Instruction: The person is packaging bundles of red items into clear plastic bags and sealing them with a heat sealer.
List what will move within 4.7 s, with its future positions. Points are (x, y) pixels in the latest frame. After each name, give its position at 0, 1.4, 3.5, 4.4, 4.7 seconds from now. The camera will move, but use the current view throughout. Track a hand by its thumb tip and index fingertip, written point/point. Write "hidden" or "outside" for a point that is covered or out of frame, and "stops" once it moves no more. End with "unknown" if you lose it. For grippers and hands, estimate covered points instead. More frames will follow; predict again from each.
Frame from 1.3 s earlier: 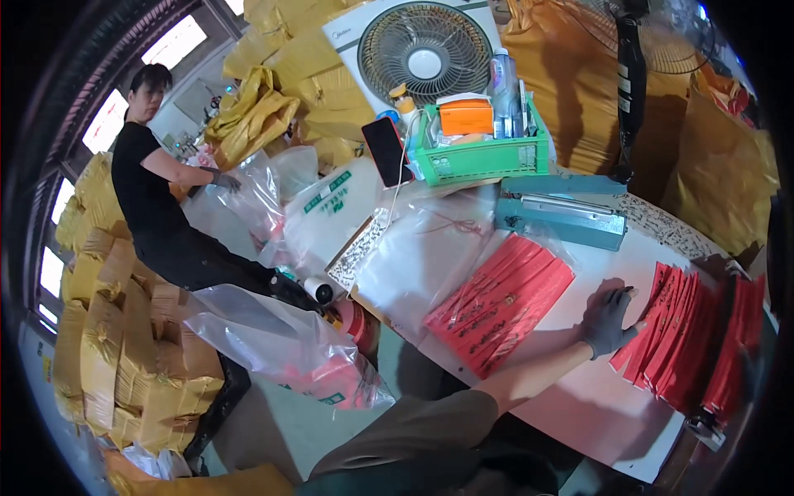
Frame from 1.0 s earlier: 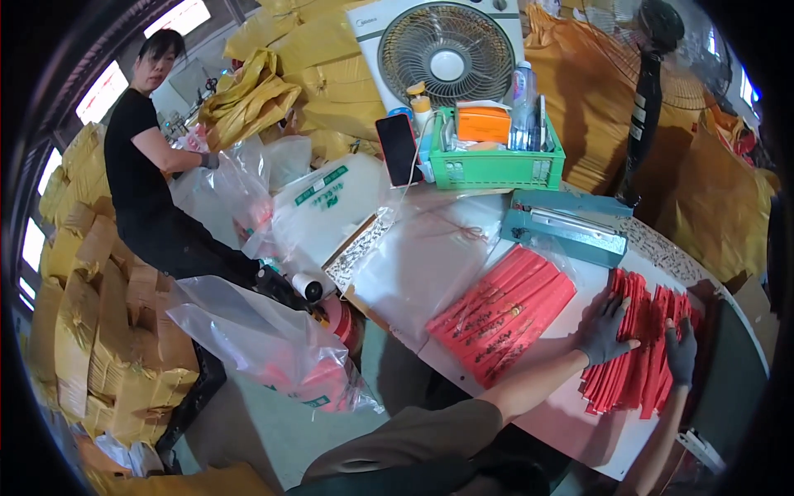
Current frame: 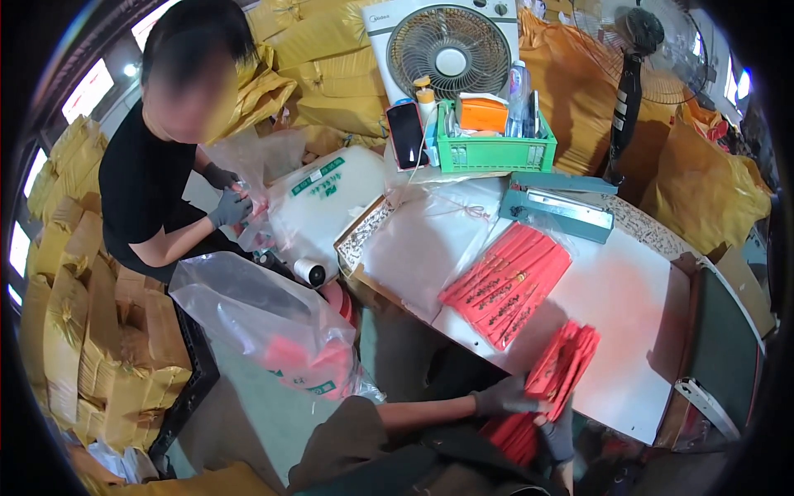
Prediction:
bundle of red paper sleeves: (548, 384) (508, 398) (616, 296) (560, 276) (561, 259)
small clear plastic bag: hidden hidden (617, 282) (560, 269) (559, 259)
left hand: (548, 404)/(554, 382) (496, 353)/(504, 327) (600, 207)/(594, 206) (557, 247)/(558, 241) (554, 231)/(556, 227)
right hand: (538, 422)/(561, 386) (516, 342)/(512, 343) (675, 333)/(682, 322) (597, 168)/(612, 158) (597, 190)/(602, 194)

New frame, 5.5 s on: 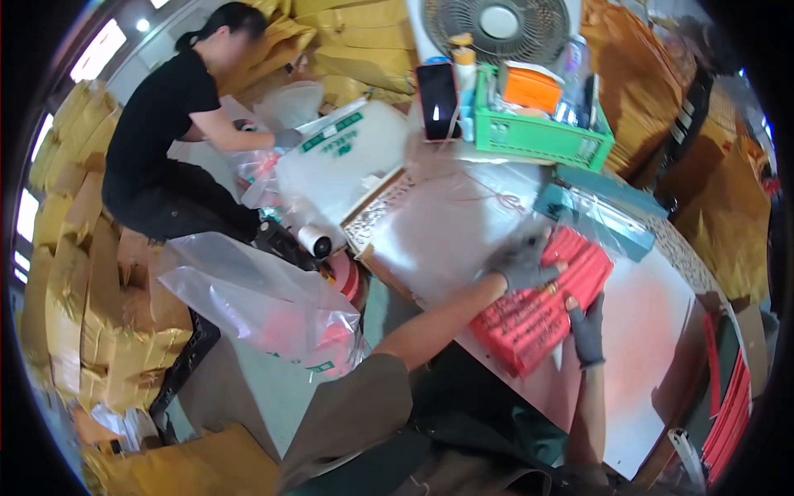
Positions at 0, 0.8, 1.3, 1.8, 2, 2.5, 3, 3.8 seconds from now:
bundle of red paper sleeves: (543, 298) (518, 354) (520, 353) (520, 353) (520, 355) (510, 357) (517, 338) (523, 324)
small clear plastic bag: (547, 290) (523, 340) (523, 337) (524, 338) (522, 342) (514, 342) (525, 324) (523, 312)
left hand: (562, 265)/(541, 232) (509, 319)/(527, 301) (505, 321)/(522, 305) (378, 316)/(302, 283) (240, 310)/(184, 303) (303, 303)/(276, 277) (600, 479)/(639, 456) (174, 239)/(178, 248)
right hand: (578, 298)/(594, 278) (566, 360)/(549, 345) (564, 359)/(543, 349) (554, 358)/(541, 344) (557, 361)/(548, 339) (551, 355)/(543, 339) (542, 338)/(543, 321) (573, 311)/(550, 295)

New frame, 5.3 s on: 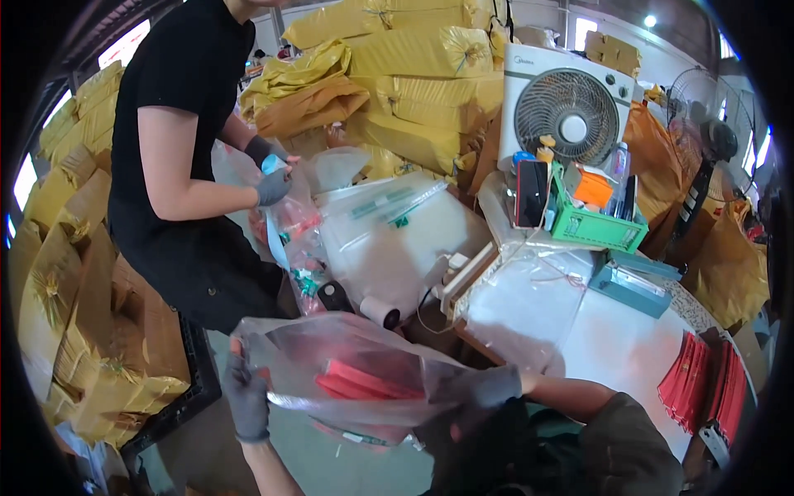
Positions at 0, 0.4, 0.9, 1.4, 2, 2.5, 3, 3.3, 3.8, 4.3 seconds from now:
large translucent plastic bag: (347, 376) (314, 390) (520, 401) stops
bundle of red paper sleeves: (701, 384) (701, 384) (701, 384) (682, 390) (661, 382) (664, 346) (669, 363) (611, 439) (585, 451) (565, 469)
left hand: (264, 371)/(242, 333) (203, 377)/(184, 342) (551, 414)/(570, 375) (642, 347)/(649, 355) (674, 359)/(663, 348) (683, 351)/(682, 333) (669, 394)/(677, 333) (638, 431)/(641, 403) (604, 398)/(594, 367) (648, 460)/(673, 427)
right hand: (455, 422)/(428, 407) (381, 367)/(367, 349) (659, 353)/(672, 336) (714, 400)/(722, 394) (687, 372)/(696, 373) (687, 351)/(693, 330) (687, 383)/(716, 339) (660, 415)/(662, 392) (619, 402)/(611, 400) (613, 405)/(610, 398)

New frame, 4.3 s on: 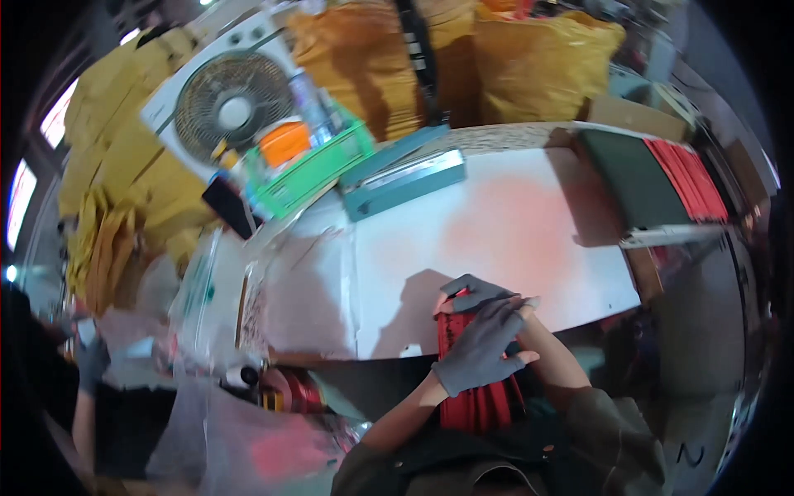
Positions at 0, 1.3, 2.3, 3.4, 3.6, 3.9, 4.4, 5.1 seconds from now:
bundle of red paper sleeves: (474, 391) (453, 375) (445, 378) (463, 372) (462, 375) (453, 362) (458, 363) (457, 356)
small clear plastic bag: hidden hidden hidden (357, 303) (380, 302) (398, 286) (436, 329) (445, 327)
left hand: (529, 355)/(529, 301) (298, 324)/(282, 312) (285, 334)/(273, 324) (350, 302)/(354, 305) (428, 311)/(427, 306) (448, 346)/(431, 344) (450, 406)/(433, 388) (447, 419)/(443, 410)
right hand: (453, 314)/(442, 311) (429, 318)/(424, 322) (415, 318)/(410, 321) (439, 313)/(429, 309) (441, 315)/(422, 295) (462, 301)/(454, 279) (518, 374)/(511, 361) (512, 406)/(505, 400)

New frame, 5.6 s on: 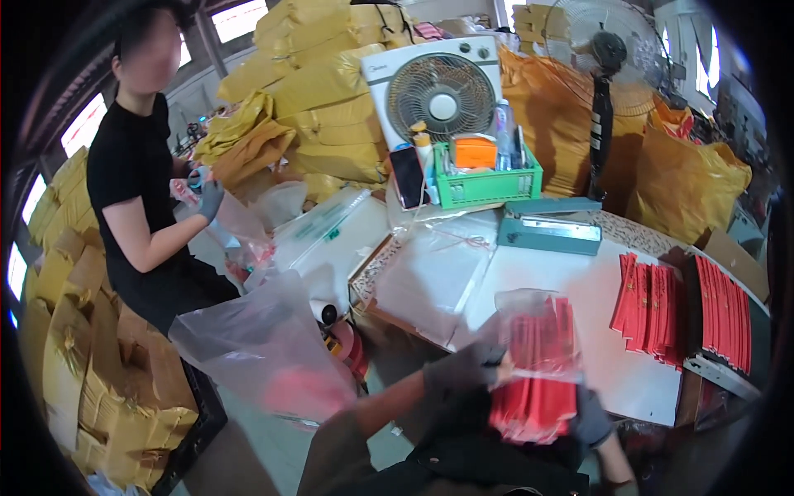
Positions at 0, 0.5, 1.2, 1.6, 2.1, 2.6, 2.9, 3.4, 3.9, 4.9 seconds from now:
bundle of red paper sleeves: (536, 372) (586, 294) (565, 285) (559, 271) (545, 283) (524, 293) stops
small clear plastic bag: (536, 341) (584, 294) (565, 279) (558, 269) (545, 279) (527, 288) stops
bundle of red paper sleeves: (682, 310) (682, 310) (682, 310) (682, 310) (682, 310) (645, 295) (636, 315) (568, 396) (618, 324) (522, 398)
left hand: (510, 374)/(504, 379) (569, 273)/(569, 264) (560, 264)/(557, 261) (542, 253)/(543, 245) (520, 282)/(522, 281) (606, 292)/(604, 272) (627, 291)/(616, 268) (568, 391)/(569, 378) (597, 354)/(600, 295) (526, 365)/(526, 339)
right hand: (568, 406)/(576, 374) (639, 295)/(652, 273) (586, 191)/(600, 177) (584, 209)/(590, 212) (596, 228)/(611, 215) (666, 294)/(684, 281) (666, 302)/(683, 301) (586, 399)/(601, 379) (593, 386)/(612, 352) (531, 347)/(524, 345)

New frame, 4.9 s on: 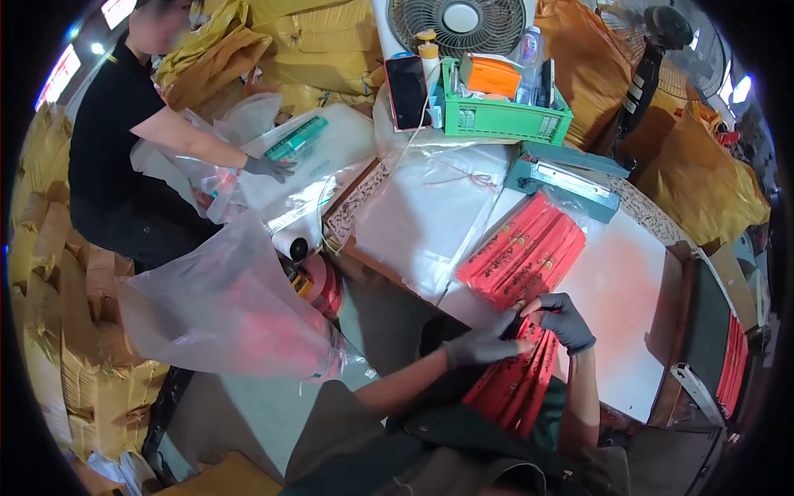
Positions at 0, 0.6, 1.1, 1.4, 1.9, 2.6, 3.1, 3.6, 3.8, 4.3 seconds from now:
bundle of red paper sleeves: (519, 378) (518, 371) (516, 372) (518, 370) (518, 372) (519, 375) (500, 393) (526, 381) (526, 378) (507, 397)
left hand: (526, 339)/(527, 305) (547, 248)/(554, 212) (457, 203)/(460, 193) (438, 231)/(431, 201) (417, 232)/(392, 198) (449, 227)/(450, 204) (592, 398)/(627, 377) (559, 283)/(569, 278) (475, 231)/(477, 232) (544, 327)/(562, 319)
right hand: (534, 319)/(526, 315) (533, 316)/(522, 312) (534, 316)/(526, 315) (532, 316)/(525, 315) (538, 316)/(531, 314) (525, 311)/(515, 304) (525, 310)/(517, 300) (548, 317)/(539, 312) stops

